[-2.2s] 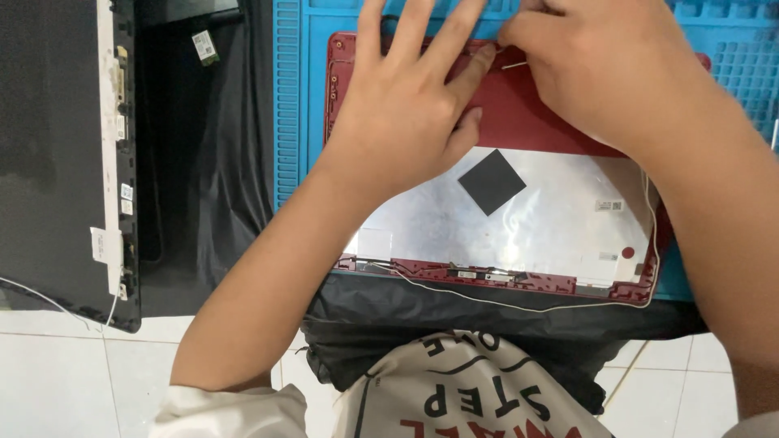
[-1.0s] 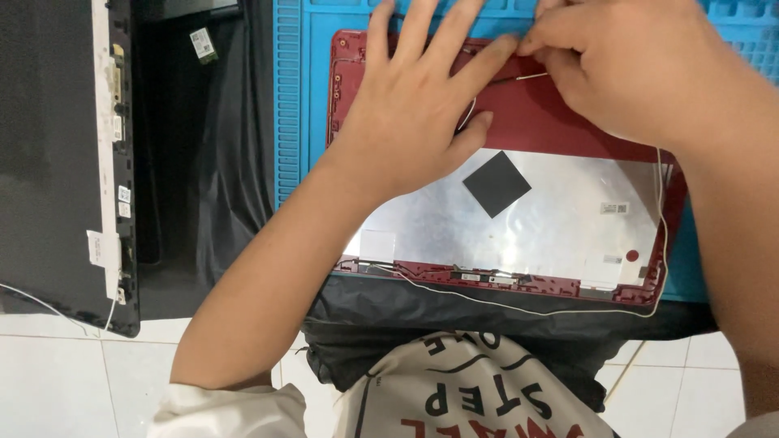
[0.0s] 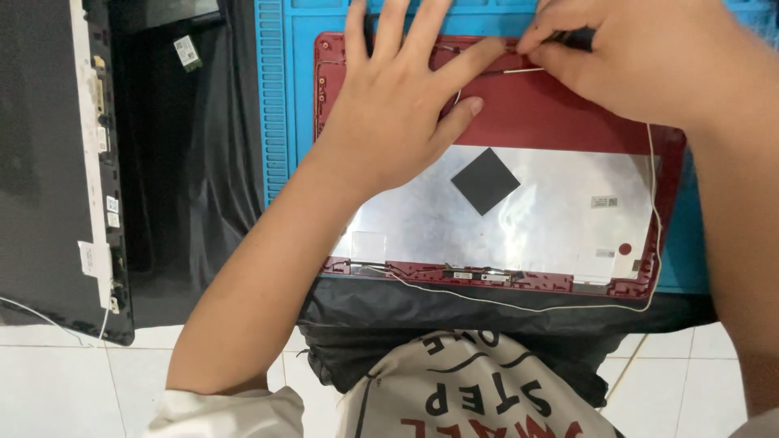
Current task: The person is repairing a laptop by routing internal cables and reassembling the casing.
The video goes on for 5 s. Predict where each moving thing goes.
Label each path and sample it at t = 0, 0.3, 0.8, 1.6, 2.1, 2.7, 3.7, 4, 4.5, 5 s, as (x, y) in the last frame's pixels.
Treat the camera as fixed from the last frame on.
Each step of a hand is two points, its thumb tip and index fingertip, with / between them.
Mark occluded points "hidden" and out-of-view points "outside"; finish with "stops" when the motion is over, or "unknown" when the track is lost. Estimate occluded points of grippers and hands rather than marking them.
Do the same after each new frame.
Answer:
thin white antenna wire: (646, 308) (646, 308) (646, 308) (605, 317) (602, 297) (554, 340) (521, 285) (519, 285) (525, 284) (527, 287)
display cable with yellow-tipped connector: (511, 47) (516, 49) (496, 53) stops
left hand: (469, 98)/(492, 46) (474, 98)/(498, 46) (461, 108)/(470, 83) (434, 89)/(457, 61) (359, 94)/(360, 92) (372, 273)/(377, 264) (368, 272)/(379, 256) (370, 272)/(381, 256) (377, 270)/(378, 264) (374, 275)/(374, 265)
right hand: (541, 48)/(536, 38) (542, 52)/(535, 38) (643, 12)/(632, 11) (666, 59)/(630, 65) (667, 274)/(671, 248) (416, 290)/(420, 278) (431, 262)/(412, 246) (431, 257)/(410, 240) (433, 273)/(412, 255) (444, 276)/(431, 260)

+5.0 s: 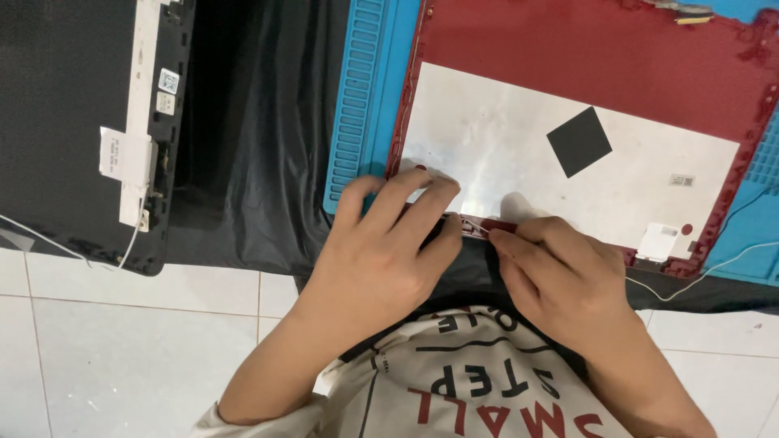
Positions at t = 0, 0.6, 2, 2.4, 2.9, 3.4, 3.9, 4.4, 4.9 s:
thin white antenna wire: (629, 279) (637, 281) (646, 283) (644, 283) (642, 276) (635, 273) (626, 275) (633, 274) (638, 271)
left hand: (444, 240)/(445, 228) (459, 243)/(461, 231) (458, 264)/(464, 226) (459, 264)/(465, 229) (458, 266)/(478, 221) (469, 265)/(480, 215) (472, 268)/(472, 227) (468, 264)/(488, 224) (471, 265)/(461, 238)
right hand: (505, 249)/(499, 231) (514, 244)/(501, 229) (515, 243)/(507, 229) (516, 258)/(507, 237) (517, 259)/(505, 242) (513, 250)/(507, 236) (512, 257)/(507, 242) (512, 261)/(509, 241) (522, 250)/(516, 233)

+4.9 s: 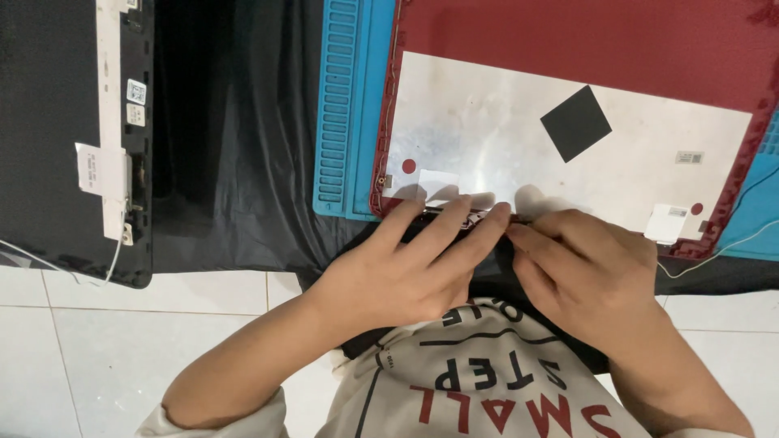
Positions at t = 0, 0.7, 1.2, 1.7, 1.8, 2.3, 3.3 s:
thin white antenna wire: (645, 262) (647, 260) (650, 268) (647, 269) (645, 270) (649, 268) (631, 254)
left hand: (468, 260)/(457, 232) (466, 270)/(489, 217) (466, 270)/(494, 219) (481, 274)/(496, 225) (484, 275)/(496, 225) (482, 275)/(504, 227) (484, 268)/(503, 228)
right hand: (522, 242)/(515, 225) (514, 226)/(524, 215) (535, 246)/(527, 231) (555, 247)/(541, 228) (551, 259)/(535, 235) (550, 243)/(533, 228) (529, 238)/(539, 227)

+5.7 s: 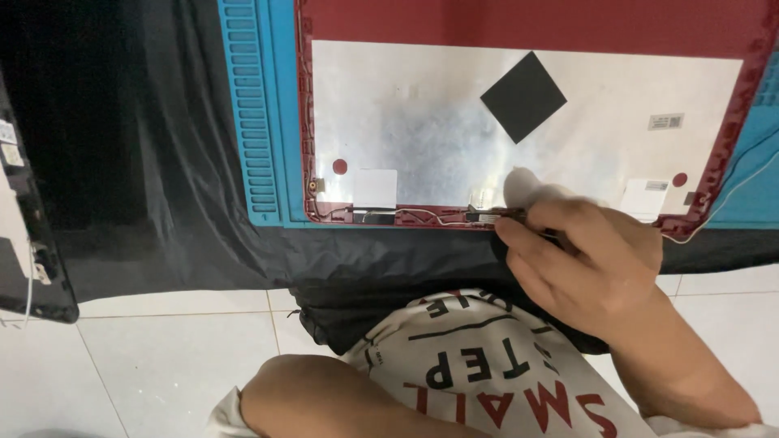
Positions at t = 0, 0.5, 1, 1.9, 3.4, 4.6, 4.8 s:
thin white antenna wire: (657, 234) (647, 226) (629, 233) (634, 235) (651, 242) (657, 235) (659, 246)
right hand: (509, 236)/(504, 219) (503, 233)/(498, 221) (497, 238)/(490, 212) (504, 230)/(508, 212) (533, 247)/(545, 244) (512, 226)/(517, 207) (541, 242)/(509, 200)

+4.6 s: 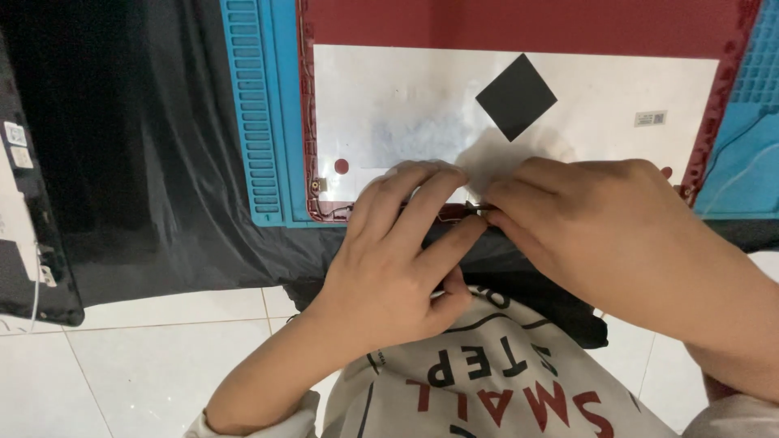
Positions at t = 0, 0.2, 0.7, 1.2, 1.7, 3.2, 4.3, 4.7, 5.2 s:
thin white antenna wire: (651, 231) (654, 242) (650, 235) (643, 219) (638, 217) (659, 215) (654, 216) (650, 215) (646, 209)
left hand: (448, 277)/(475, 225) (445, 277)/(473, 229) (444, 282)/(471, 228) (449, 277)/(465, 224) (456, 277)/(479, 215) (462, 274)/(487, 219) (450, 273)/(473, 219) (459, 263)/(480, 208) (477, 271)/(495, 224)
right hand: (510, 225)/(514, 207) (539, 240)/(507, 200) (503, 225)/(502, 202) (512, 224)/(515, 199) (529, 227)/(516, 214) (524, 225)/(521, 214) (534, 232)/(519, 217) (542, 241)/(520, 220) (552, 234)/(538, 214)

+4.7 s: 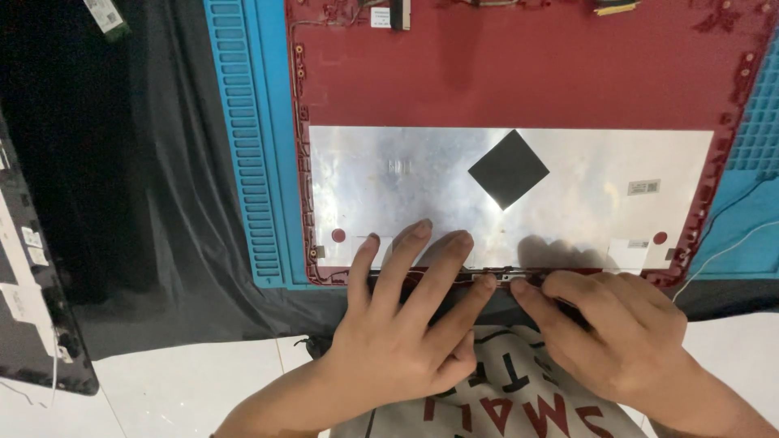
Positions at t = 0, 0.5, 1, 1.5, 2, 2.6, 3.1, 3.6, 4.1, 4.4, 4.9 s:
thin white antenna wire: (651, 299) (648, 290) (647, 291) (651, 287) (651, 289) (653, 292) (652, 295) (657, 295) (660, 304) (652, 294) (646, 281)
left hand: (460, 333)/(480, 280) (478, 337)/(496, 293) (472, 337)/(492, 287) (473, 349)/(497, 313) (491, 332)/(515, 292) (489, 331)/(504, 293) (491, 333)/(510, 296) (498, 334)/(521, 289) (493, 330)/(528, 292) (502, 328)/(527, 293) (506, 324)/(539, 288)
right hand: (543, 306)/(521, 288) (554, 300)/(539, 283) (542, 303)/(533, 280) (567, 302)/(554, 282) (564, 304)/(557, 282) (550, 311)/(544, 286) (569, 303)/(560, 290) (585, 305)/(575, 286) (582, 306)/(571, 288) (570, 304)/(562, 288) (571, 294)/(582, 278)

